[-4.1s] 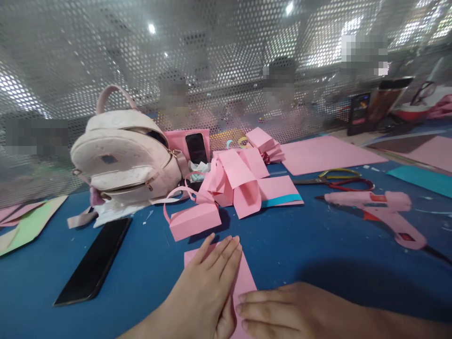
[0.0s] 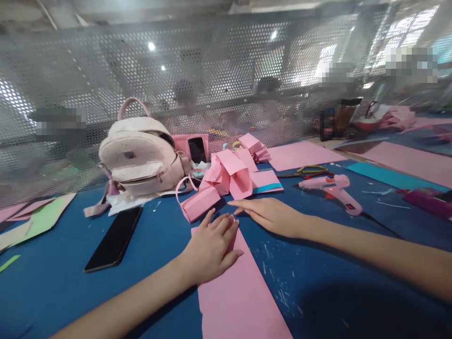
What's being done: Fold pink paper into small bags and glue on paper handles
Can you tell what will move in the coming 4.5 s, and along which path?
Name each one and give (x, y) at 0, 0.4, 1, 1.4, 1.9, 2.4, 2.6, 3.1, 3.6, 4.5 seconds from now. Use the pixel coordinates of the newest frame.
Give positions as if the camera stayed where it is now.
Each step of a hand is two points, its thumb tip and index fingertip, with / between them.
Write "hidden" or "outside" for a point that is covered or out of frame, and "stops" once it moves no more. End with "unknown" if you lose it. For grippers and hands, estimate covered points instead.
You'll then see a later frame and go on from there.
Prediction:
pink paper sheet: (233, 287) (235, 292) (232, 283) (233, 285) (215, 275) (231, 293) (256, 295) (278, 309) (268, 289) (255, 265)
left hand: (243, 250)/(241, 221) (244, 257)/(248, 234) outside/(298, 338) (223, 223)/(234, 219) (235, 218)/(230, 212) (274, 238)/(258, 236) (274, 239)/(264, 233) (236, 245)/(221, 246) (241, 253)/(232, 252) (217, 246)/(227, 248)
right hand: (249, 212)/(229, 203) (249, 217)/(229, 208) (246, 226)/(229, 222) (249, 222)/(234, 210) (250, 223)/(240, 211) (260, 225)/(249, 218) (261, 219)/(268, 222) (293, 219)/(291, 227) (266, 237)/(266, 238) (246, 230)/(241, 240)

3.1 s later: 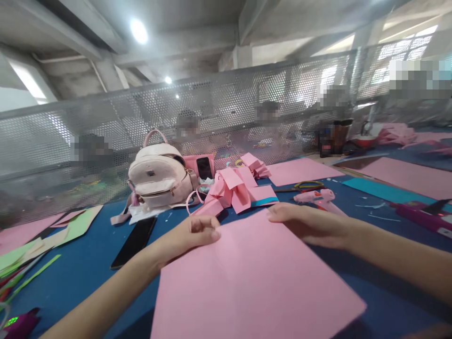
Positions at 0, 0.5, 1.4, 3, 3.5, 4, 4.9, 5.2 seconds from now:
pink paper sheet: (251, 281) (258, 287) (248, 267) (251, 264) (248, 269) (258, 269) (254, 280) (250, 281)
left hand: (224, 237)/(215, 240) (236, 255)/(229, 256) (217, 252)/(226, 253) unknown
right hand: (263, 219)/(265, 226) (257, 242)/(258, 243) (242, 237)/(238, 247) (243, 272)/(223, 256) (265, 278)/(244, 248) (266, 234)/(253, 228) (256, 236)/(256, 232) (254, 242)/(255, 244)

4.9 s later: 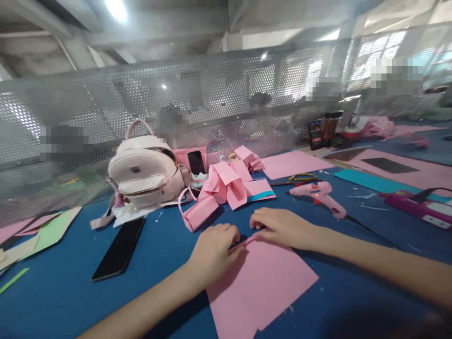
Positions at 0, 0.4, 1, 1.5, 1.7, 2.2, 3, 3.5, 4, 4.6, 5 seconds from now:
pink paper sheet: (256, 281) (251, 282) (257, 273) (253, 283) (251, 261) (250, 280) (286, 288) (254, 261) (247, 254) (244, 253) (242, 250)
left hand: (242, 246)/(237, 245) (246, 242)/(243, 241) (204, 252)/(196, 271) (192, 255)/(185, 275) (188, 246)/(185, 261) (202, 223)/(201, 231) (247, 254)/(233, 247) (224, 232)/(218, 247) (224, 236)/(214, 249) (220, 231)/(215, 239) (221, 229)/(213, 239)
right hand: (256, 233)/(255, 229) (254, 240)/(255, 243) (259, 223)/(262, 228) (267, 227)/(276, 231) (268, 221)/(283, 226) (284, 268)/(295, 281) (238, 237)/(240, 240) (223, 231)/(232, 237) (224, 236)/(229, 245) (228, 226)/(232, 231) (228, 227)/(234, 232)

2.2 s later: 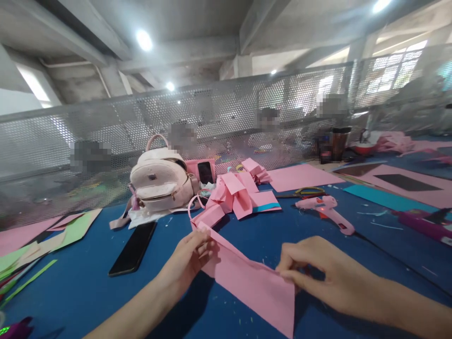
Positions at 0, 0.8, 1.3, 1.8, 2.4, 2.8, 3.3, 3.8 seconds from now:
pink paper sheet: (251, 282) (284, 292) (256, 269) (250, 262) (247, 261) stops
left hand: (209, 228)/(207, 235) (248, 257)/(236, 252) (229, 239)/(223, 253) (228, 242)/(219, 254) (225, 238)/(220, 246) (226, 236)/(218, 246) (226, 238)/(221, 245) (227, 240)/(222, 245)
right hand: (281, 272)/(292, 285) (241, 242)/(242, 246) (228, 238)/(236, 245) (228, 244)/(233, 252) (232, 234)/(236, 239) stops

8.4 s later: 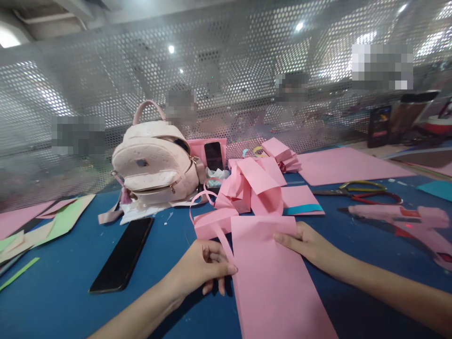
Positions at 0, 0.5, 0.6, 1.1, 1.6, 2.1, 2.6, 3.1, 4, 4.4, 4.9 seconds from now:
pink paper sheet: (275, 278) (275, 275) (274, 275) (275, 272) (274, 269) (274, 266) (271, 262) (268, 251) (271, 243) (273, 236) (274, 236)
narrow pink paper strip: (232, 266) (231, 263) (231, 265) (232, 265) (232, 265) (232, 262) (228, 260) (227, 257) (226, 251) (225, 244) (228, 245)
left hand: (241, 266)/(232, 269) (239, 267)/(231, 269) (240, 269)/(230, 272) (242, 276)/(232, 274) (242, 279)/(230, 274) (243, 280)/(232, 276) (240, 272)/(231, 271) (239, 266)/(222, 268) (239, 267)/(230, 265) (239, 265)/(222, 265) (238, 277)/(227, 273)
right hand: (271, 235)/(269, 246) (272, 232)/(264, 240) (272, 232)/(263, 240) (273, 230)/(262, 233) (274, 225)/(262, 226) (275, 222)/(264, 222) (275, 221)/(266, 225) (270, 245)/(269, 239) (273, 228)/(262, 228) (275, 224)/(265, 227) (274, 224)/(267, 225)

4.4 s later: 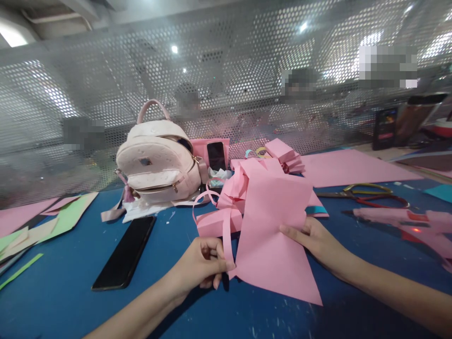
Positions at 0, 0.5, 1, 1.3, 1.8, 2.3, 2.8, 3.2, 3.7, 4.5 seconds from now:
pink paper sheet: (276, 237) (277, 237) (278, 238) (276, 241) (278, 227) (285, 203) (170, 170) (176, 218) (175, 229) (175, 229)
narrow pink paper strip: (228, 245) (231, 246) (230, 247) (229, 253) (222, 247) (225, 257) (225, 271) (227, 269) (242, 279) outside
left hand: (242, 266)/(225, 266) (241, 279)/(229, 274) (239, 278)/(229, 276) (238, 287)/(230, 284) (232, 278)/(225, 275) (239, 290)/(229, 285) (241, 317)/(240, 305) (238, 309)/(237, 303) (236, 315)/(231, 338) outside
right hand: (279, 226)/(268, 228) (278, 225)/(270, 227) (278, 225)/(272, 227) (279, 228)/(276, 235) (284, 225)/(282, 233) (302, 206)/(284, 205) (159, 146)/(151, 150) (164, 177)/(155, 182) unknown

